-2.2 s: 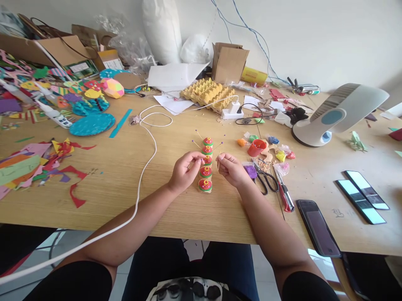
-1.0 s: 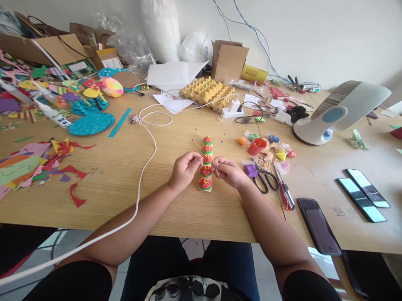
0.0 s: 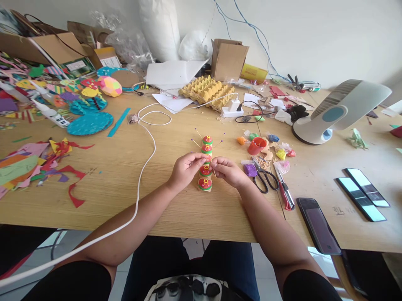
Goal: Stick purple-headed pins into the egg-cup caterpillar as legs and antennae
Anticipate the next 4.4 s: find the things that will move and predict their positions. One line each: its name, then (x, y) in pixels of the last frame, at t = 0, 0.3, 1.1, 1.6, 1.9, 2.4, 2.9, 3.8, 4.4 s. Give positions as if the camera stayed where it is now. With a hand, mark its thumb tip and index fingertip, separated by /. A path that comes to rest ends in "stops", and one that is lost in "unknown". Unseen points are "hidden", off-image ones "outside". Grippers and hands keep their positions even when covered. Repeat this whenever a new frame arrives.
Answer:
purple-headed pin: (213, 169) (213, 169) (212, 173) (212, 173) (211, 173) (210, 171) (223, 156) (221, 156) (218, 157)
left hand: (205, 160)/(207, 157) (206, 160)/(207, 160) (210, 167)/(208, 169) (208, 165)/(208, 166) (208, 165)/(207, 167) (208, 165)/(208, 166) (195, 156)/(198, 158) (207, 166)/(205, 155) (207, 166)/(204, 155)
right hand: (211, 163)/(212, 168) (211, 164)/(211, 170) (209, 171)/(209, 174) (209, 169)/(210, 173) (208, 170)/(209, 174) (208, 170)/(209, 172) (222, 152)/(224, 155) (221, 151)/(221, 155) (218, 153)/(219, 155)

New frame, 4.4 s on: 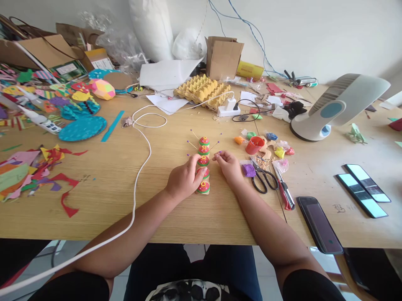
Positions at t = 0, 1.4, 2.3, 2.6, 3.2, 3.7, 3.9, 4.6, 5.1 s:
left hand: (204, 169)/(200, 157) (204, 169)/(201, 159) (197, 178)/(200, 167) (198, 178)/(201, 168) (198, 177)/(203, 167) stops

